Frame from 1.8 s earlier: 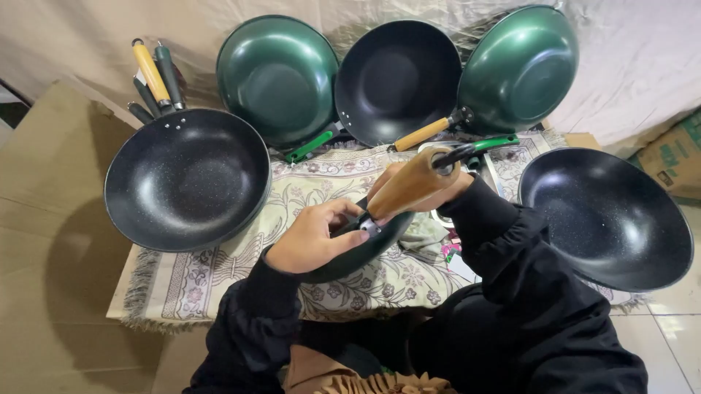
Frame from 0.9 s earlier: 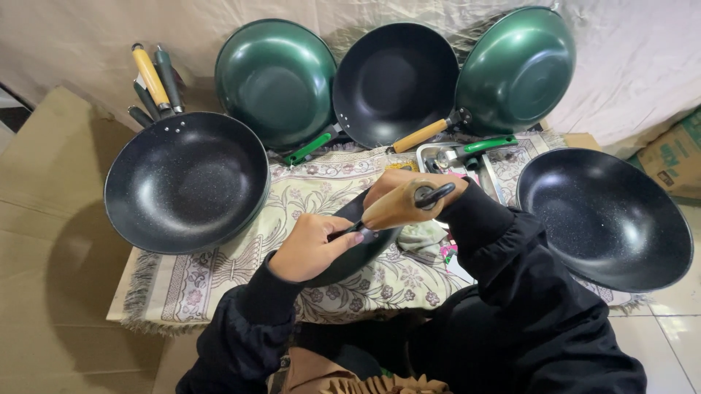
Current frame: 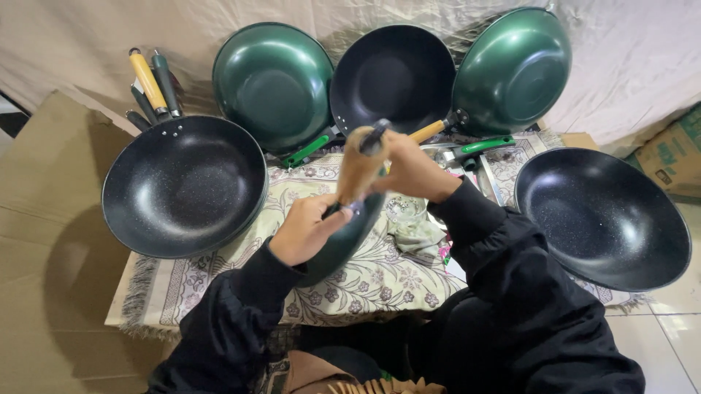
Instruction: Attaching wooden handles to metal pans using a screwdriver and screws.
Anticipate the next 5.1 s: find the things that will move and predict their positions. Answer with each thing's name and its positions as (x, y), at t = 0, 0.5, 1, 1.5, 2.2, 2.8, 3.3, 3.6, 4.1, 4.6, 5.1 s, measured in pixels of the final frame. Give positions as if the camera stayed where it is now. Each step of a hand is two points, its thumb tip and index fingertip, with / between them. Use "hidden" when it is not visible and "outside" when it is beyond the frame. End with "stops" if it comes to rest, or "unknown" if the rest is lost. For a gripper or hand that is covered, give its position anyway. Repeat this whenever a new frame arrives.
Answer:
green wok with wooden handle: (346, 234) (335, 218) (333, 220) (329, 224) (331, 225) (332, 228) (336, 234) stops
left hand: (353, 212)/(335, 226) (338, 194)/(319, 217) (335, 195)/(322, 219) (329, 198)/(321, 221) (333, 200)/(323, 222) (336, 204)/(324, 223) (340, 205)/(334, 223) stops
right hand: (361, 196)/(357, 164) (400, 193)/(396, 190) (401, 196)/(402, 197) (399, 199)/(401, 198) (402, 202)/(400, 195) (382, 170)/(382, 158) (342, 207)/(343, 201) (342, 206)/(345, 203) (347, 205)/(347, 202) (350, 205)/(343, 198) (351, 205)/(351, 202)

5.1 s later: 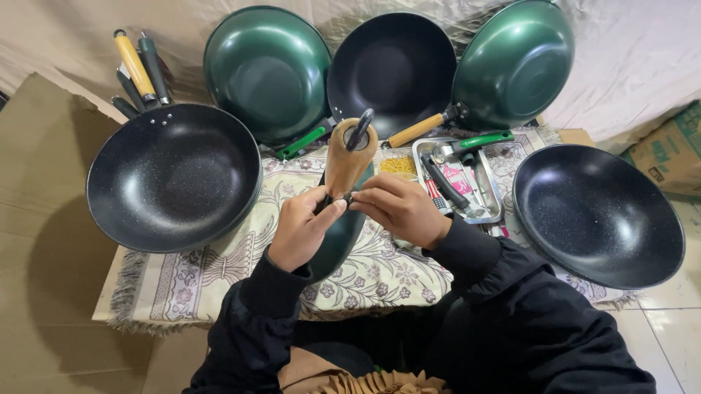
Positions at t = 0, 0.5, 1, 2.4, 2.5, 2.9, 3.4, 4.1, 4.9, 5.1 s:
right hand: (357, 199)/(356, 197) (355, 203)/(361, 201) (379, 196)/(360, 201) (353, 204)/(354, 199) stops

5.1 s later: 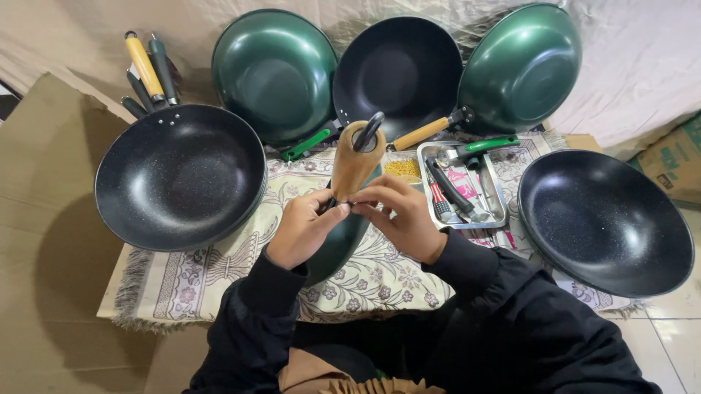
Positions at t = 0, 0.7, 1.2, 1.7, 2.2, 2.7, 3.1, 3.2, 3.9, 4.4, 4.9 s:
green wok with wooden handle: (345, 233) (343, 234) (345, 239) (350, 230) (352, 232) (355, 224) (349, 219) (349, 219) (345, 223) stops
left hand: (350, 206)/(344, 220) (347, 209)/(346, 214) (353, 217)/(352, 215) (356, 240)/(358, 203) (353, 219)/(352, 206) (344, 209)/(343, 205) (332, 207)/(328, 199) (332, 207)/(328, 199) (332, 211)/(327, 204) (333, 212)/(329, 207) (335, 215)/(331, 210)
right hand: (354, 204)/(353, 198) (354, 208)/(354, 203) (355, 201)/(358, 182) (369, 205)/(362, 187) (363, 203)/(358, 180) (397, 156)/(394, 133) (402, 197)/(398, 198) (403, 195)/(396, 198) (398, 205)/(401, 201) (403, 205)/(405, 200) (403, 195)/(402, 194)

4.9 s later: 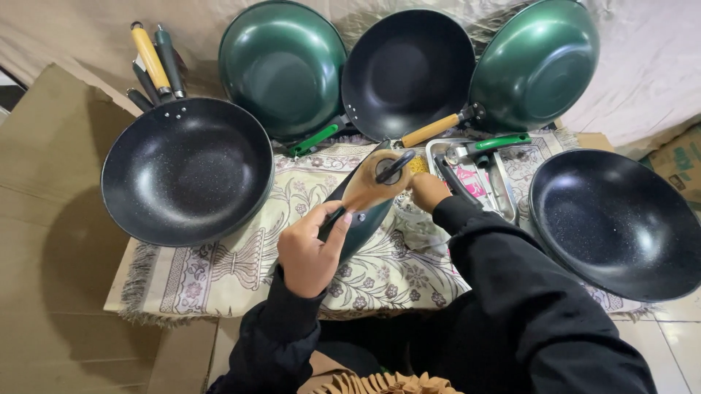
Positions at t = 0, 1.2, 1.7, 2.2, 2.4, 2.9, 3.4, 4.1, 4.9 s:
green wok with wooden handle: (359, 225) (361, 237) (364, 237) (363, 236) (363, 236) (363, 236) (363, 237) (368, 231) (358, 190)
small silver nut: (363, 217) (372, 229) hidden hidden hidden hidden hidden hidden hidden
left hand: (347, 214)/(343, 208) (360, 222)/(355, 220) (363, 228)/(360, 223) (363, 228)/(362, 221) (363, 227)/(362, 221) (365, 228)/(362, 220) (363, 227)/(362, 221) (375, 228)/(370, 220) (365, 221)/(368, 206)
right hand: (412, 192)/(411, 191) (369, 191)/(362, 182) (373, 206)/(355, 206) (373, 205)/(352, 212) (371, 205)/(351, 210) (371, 207)/(352, 210) (385, 199)/(348, 196) (386, 211)/(368, 192) (418, 174)/(418, 169)

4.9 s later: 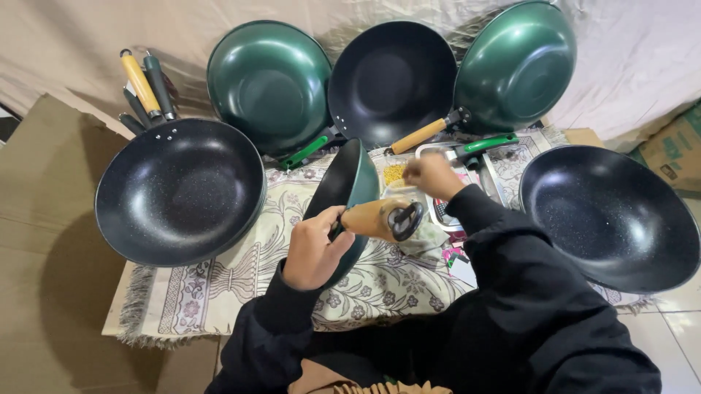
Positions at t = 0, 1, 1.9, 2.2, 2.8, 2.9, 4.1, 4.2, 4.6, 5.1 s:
right hand: (407, 181)/(408, 176) (402, 202)/(399, 197) (351, 229)/(351, 202) (354, 227)/(353, 206) (353, 230)/(351, 192) (353, 230)/(351, 191) (354, 228)/(350, 196) (354, 226)/(351, 196) (353, 228)/(348, 203) (351, 230)/(348, 196)

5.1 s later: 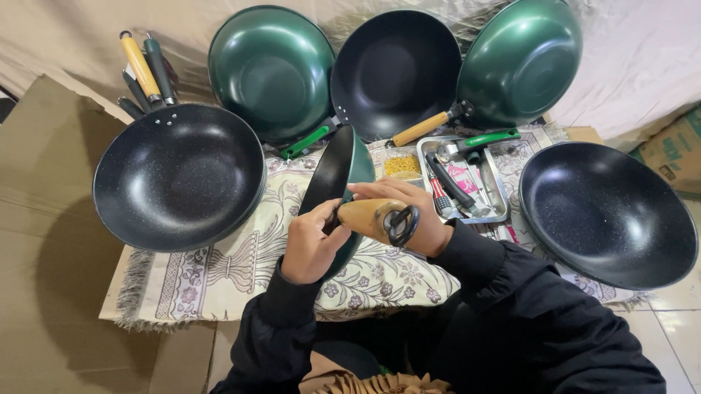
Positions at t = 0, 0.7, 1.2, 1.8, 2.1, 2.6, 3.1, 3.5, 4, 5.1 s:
right hand: (354, 221)/(353, 187) (355, 224)/(356, 202) (358, 223)/(358, 203) (361, 223)/(361, 201) (360, 222)/(359, 202) (362, 222)/(360, 199) (364, 216)/(364, 195) (361, 220)/(363, 199) (359, 221)/(357, 202) (366, 224)/(367, 198)

